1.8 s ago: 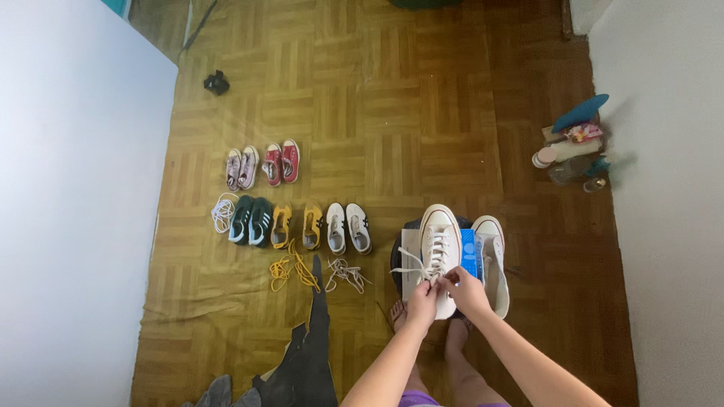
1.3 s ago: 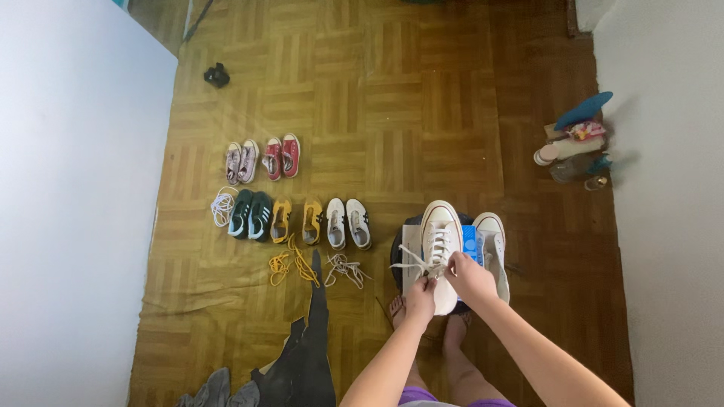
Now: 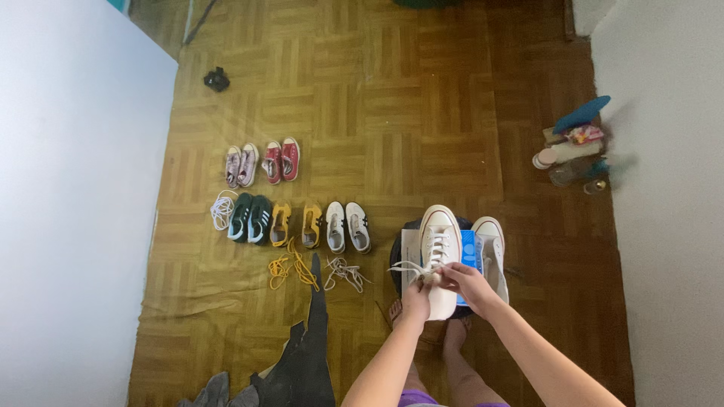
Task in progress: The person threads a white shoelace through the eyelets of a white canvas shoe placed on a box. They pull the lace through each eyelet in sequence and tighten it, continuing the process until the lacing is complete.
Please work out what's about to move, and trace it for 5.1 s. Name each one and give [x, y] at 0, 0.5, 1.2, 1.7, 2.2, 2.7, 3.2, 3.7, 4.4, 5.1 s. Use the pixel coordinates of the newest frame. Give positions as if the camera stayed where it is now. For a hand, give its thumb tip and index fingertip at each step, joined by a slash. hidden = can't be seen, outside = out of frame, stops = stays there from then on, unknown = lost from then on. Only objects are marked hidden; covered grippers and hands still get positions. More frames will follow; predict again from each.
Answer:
white shoelace: [432, 265] [432, 268] [433, 263] [435, 267] [435, 268] [439, 268] [440, 265] [444, 270] stops
left hand: [426, 283]/[429, 282] [429, 281]/[432, 285] [426, 279]/[433, 287] [427, 278]/[425, 288] [427, 279]/[427, 285] [427, 281]/[426, 287] [418, 288]/[426, 282] [432, 276]/[432, 273] [443, 276]/[441, 274] [445, 278]/[438, 282]
right hand: [446, 266]/[437, 271] [451, 285]/[450, 292] [444, 260]/[433, 264] [452, 264]/[445, 270] [456, 283]/[459, 291] [493, 281]/[499, 286] [436, 280]/[435, 281] [437, 289]/[444, 291] [444, 296]/[444, 294] [446, 288]/[440, 284]

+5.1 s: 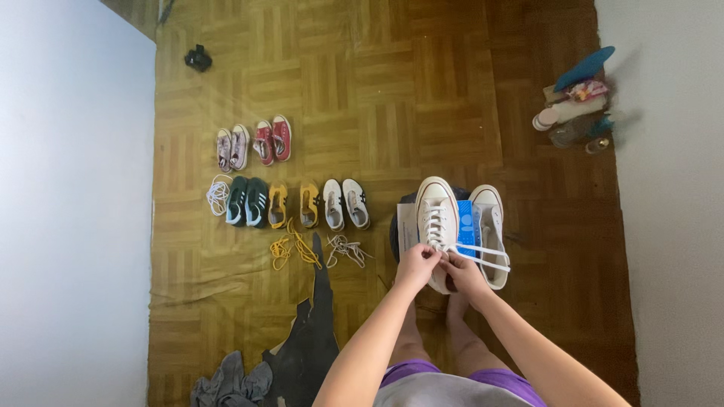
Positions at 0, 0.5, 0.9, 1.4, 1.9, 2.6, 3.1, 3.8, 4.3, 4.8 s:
white shoelace: [443, 243] [444, 247] [443, 247] [441, 244] [440, 244] [435, 242] [435, 244] [435, 247] [430, 229] [433, 234]
left hand: [441, 252]/[435, 257] [435, 255]/[426, 258] [428, 249]/[421, 254] [435, 249]/[430, 262] [437, 249]/[436, 259] [410, 238]/[411, 247] [414, 237]/[420, 257] [436, 259]/[435, 268] [392, 231]/[396, 230] [461, 270]/[449, 257]
right hand: [443, 262]/[437, 258] [443, 264]/[438, 260] [441, 265]/[441, 261] [439, 262]/[436, 259] [439, 261]/[434, 258] [440, 262]/[438, 261] [439, 262]/[437, 260] [439, 262]/[436, 262] [462, 260]/[454, 255] [455, 260]/[460, 254]

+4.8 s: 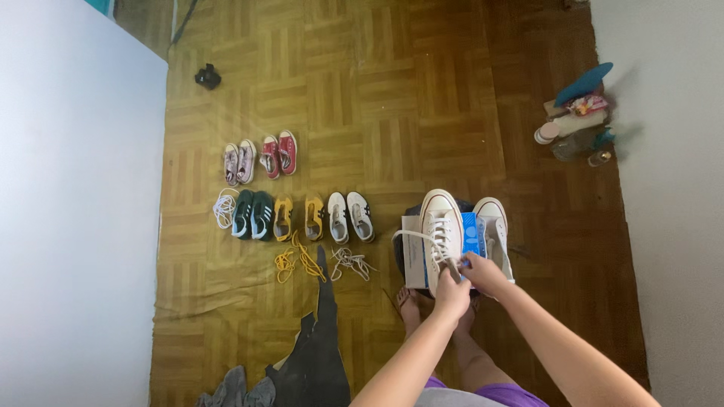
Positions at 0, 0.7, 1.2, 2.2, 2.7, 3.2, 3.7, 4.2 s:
left hand: [466, 280]/[454, 267] [454, 275]/[446, 260] [447, 270]/[449, 261] [443, 268]/[447, 267] [439, 267]/[443, 264] [438, 266]/[440, 262] [437, 266]/[437, 264] [436, 268]/[437, 269]
right hand: [461, 269]/[465, 263] [450, 235]/[459, 240] [456, 261]/[462, 258] [456, 262]/[457, 266] [464, 262]/[463, 269] [460, 246]/[451, 255] [471, 235]/[458, 241] [467, 235]/[455, 240]

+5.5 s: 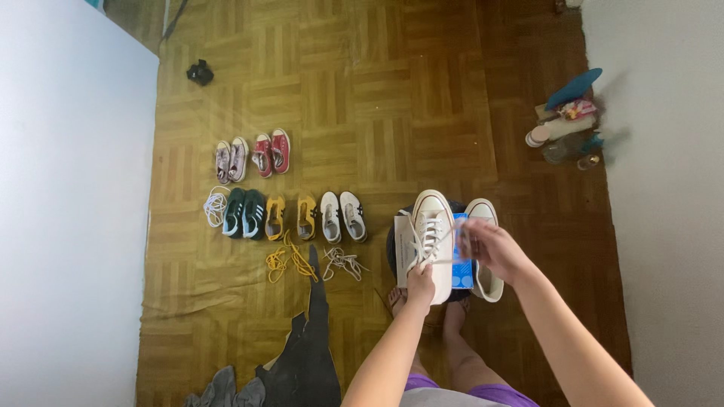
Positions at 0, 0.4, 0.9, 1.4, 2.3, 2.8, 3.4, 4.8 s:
white shoelace: [431, 245] [435, 246] [438, 249] [446, 253] [436, 247] stops
left hand: [429, 265]/[428, 262] [429, 265]/[426, 264] [430, 264]/[429, 263] [451, 273]/[453, 265] [430, 260]/[428, 262] [442, 263]/[437, 263] [434, 261]/[429, 271] [431, 257]/[426, 263]
right hand: [470, 223]/[457, 231] [484, 221]/[476, 232] [493, 250]/[497, 257] [541, 254]/[543, 262] [428, 279]/[433, 266] [441, 269]/[439, 260] [439, 271]/[437, 264] [438, 266]/[434, 264]

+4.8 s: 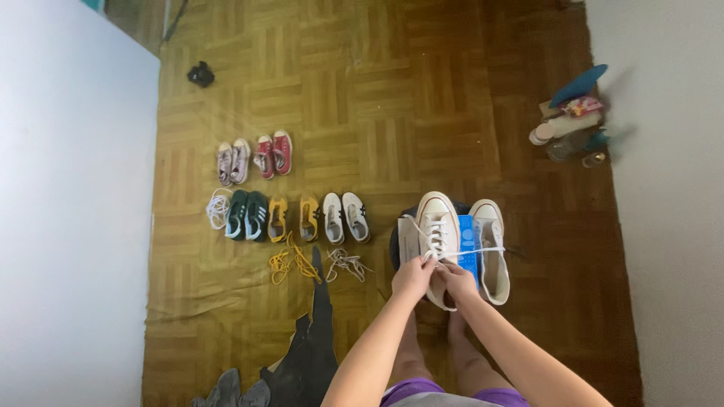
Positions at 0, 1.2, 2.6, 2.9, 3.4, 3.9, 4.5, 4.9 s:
left hand: [433, 259]/[427, 265] [426, 266]/[423, 270] [408, 263]/[409, 274] [431, 263]/[430, 269] [430, 262]/[428, 266] [429, 259]/[426, 264] [427, 263]/[422, 267] [388, 247]/[402, 251]
right hand: [440, 267]/[436, 266] [442, 269]/[440, 266] [443, 271]/[443, 266] [441, 270]/[442, 265] [438, 271]/[440, 267] [439, 270]/[440, 266] [435, 271]/[438, 268] [478, 255]/[469, 257]

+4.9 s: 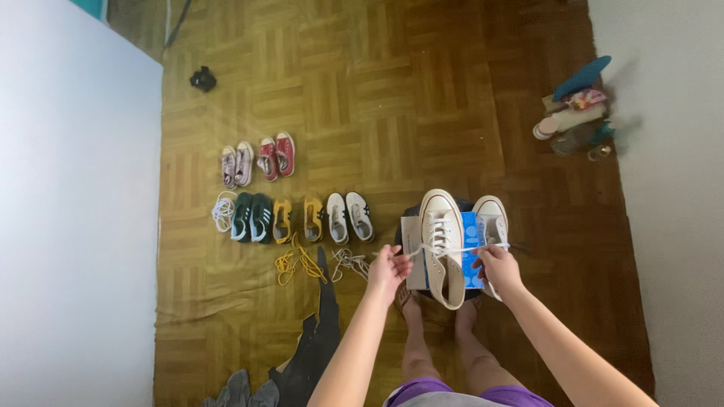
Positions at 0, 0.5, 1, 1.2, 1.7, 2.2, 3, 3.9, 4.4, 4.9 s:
white shoelace: [440, 245] [436, 249] [429, 241] [405, 243] [431, 248] [432, 243] [430, 247] stops
left hand: [389, 246]/[402, 248] [466, 273]/[450, 263] [450, 276]/[437, 257] [446, 272]/[437, 255] [446, 265]/[442, 252] [444, 264]/[443, 256] [437, 264]/[444, 261] [435, 263]/[434, 260] stops
right hand: [479, 250]/[470, 252] [459, 268]/[451, 262] [410, 221]/[400, 218] [396, 222]/[386, 219] [445, 259]/[452, 259] [449, 251]/[458, 246] [446, 250]/[443, 255] [451, 253]/[449, 260] [457, 266]/[460, 272] [462, 241]/[454, 249]

